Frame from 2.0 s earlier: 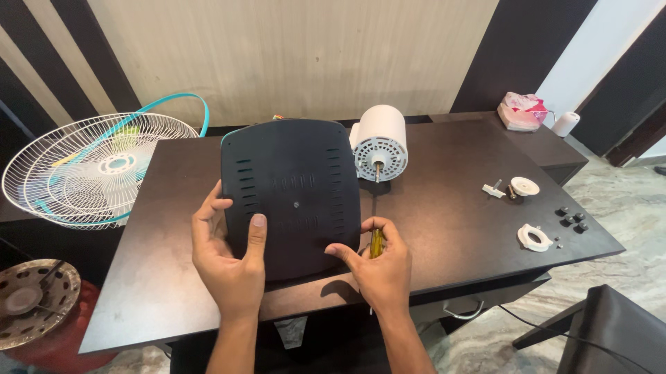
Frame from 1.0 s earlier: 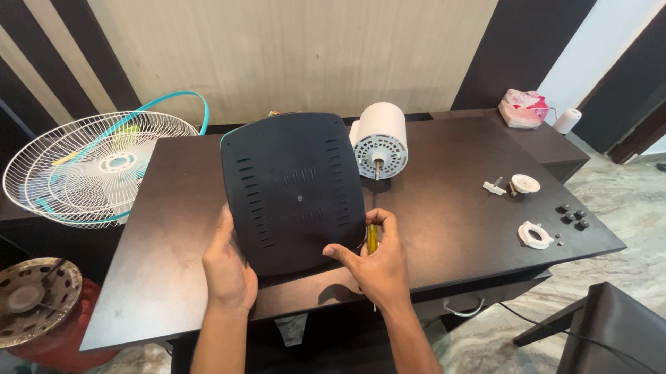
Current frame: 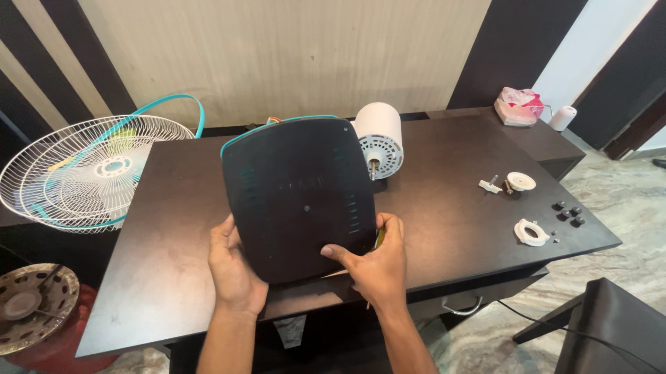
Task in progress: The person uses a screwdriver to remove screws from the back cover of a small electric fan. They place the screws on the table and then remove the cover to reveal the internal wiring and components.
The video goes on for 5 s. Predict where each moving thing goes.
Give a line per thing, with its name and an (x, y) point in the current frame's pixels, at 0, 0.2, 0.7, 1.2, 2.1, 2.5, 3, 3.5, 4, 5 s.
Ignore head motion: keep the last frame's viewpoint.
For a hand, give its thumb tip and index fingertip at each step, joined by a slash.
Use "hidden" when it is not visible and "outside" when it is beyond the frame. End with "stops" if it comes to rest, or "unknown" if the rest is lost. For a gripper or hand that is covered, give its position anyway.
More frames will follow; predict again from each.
black vented base cover: (299, 201) (299, 223) (333, 229) (476, 100) (445, 138) (449, 141) (454, 144) (448, 147) stops
teal fan base with white motor: (291, 197) (289, 161) (290, 173) (295, 195) (292, 193) (292, 193) (283, 193) (283, 194) (290, 196) (293, 191)
yellow-handled screwdriver: (379, 242) (384, 253) hidden hidden hidden hidden hidden (438, 163) (444, 179) (358, 250)
left hand: (225, 220)/(264, 211) (227, 220)/(249, 210) (221, 216)/(254, 200) (219, 210)/(253, 195) (224, 206)/(251, 196) (224, 207)/(250, 196) (218, 205)/(243, 194) (216, 204)/(239, 203) (260, 213)/(242, 200) (287, 250)/(268, 215)
right hand: (321, 247)/(363, 223) (329, 253)/(363, 230) (401, 274)/(415, 267) (509, 123)/(525, 118) (423, 167)/(439, 156) (425, 163)/(436, 162) (421, 169)/(428, 168) (427, 161)/(437, 154) (469, 139)/(450, 144) (340, 241)/(336, 237)

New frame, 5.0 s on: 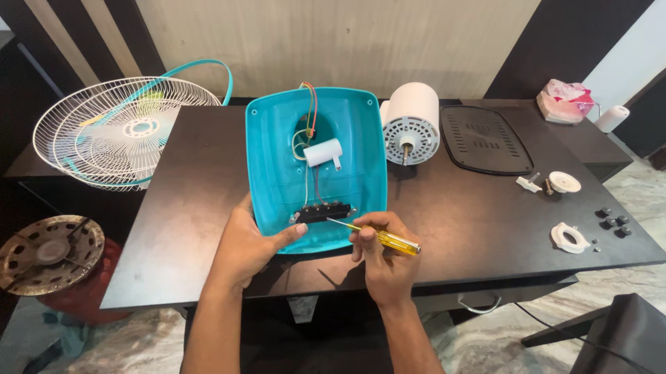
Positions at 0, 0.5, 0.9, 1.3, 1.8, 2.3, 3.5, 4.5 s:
yellow-handled screwdriver: (380, 237) (361, 246) (357, 246) (357, 245) (361, 240) (352, 241) stops
right hand: (362, 225)/(357, 221) (340, 230)/(344, 230) (336, 234)/(340, 231) (336, 233)/(340, 229) (336, 229)/(338, 225) (326, 231)/(329, 226) stops

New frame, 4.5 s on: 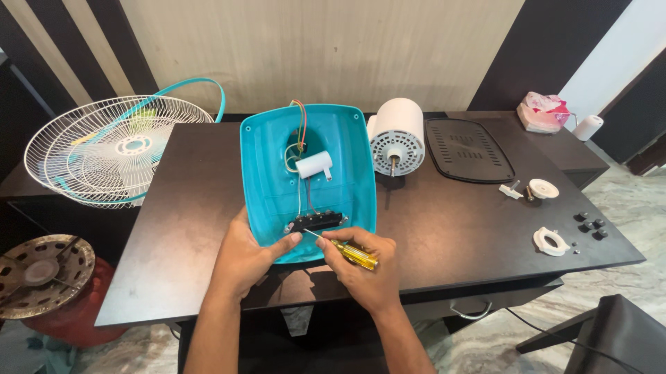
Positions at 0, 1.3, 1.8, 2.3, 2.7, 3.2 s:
yellow-handled screwdriver: (344, 250) (362, 247) (362, 246) (360, 244) (372, 245) (369, 243)
right hand: (322, 242)/(324, 236) (340, 234)/(339, 234) (342, 233)/(341, 234) (339, 233)/(336, 232) (351, 230)/(349, 234) (348, 229)/(347, 231)

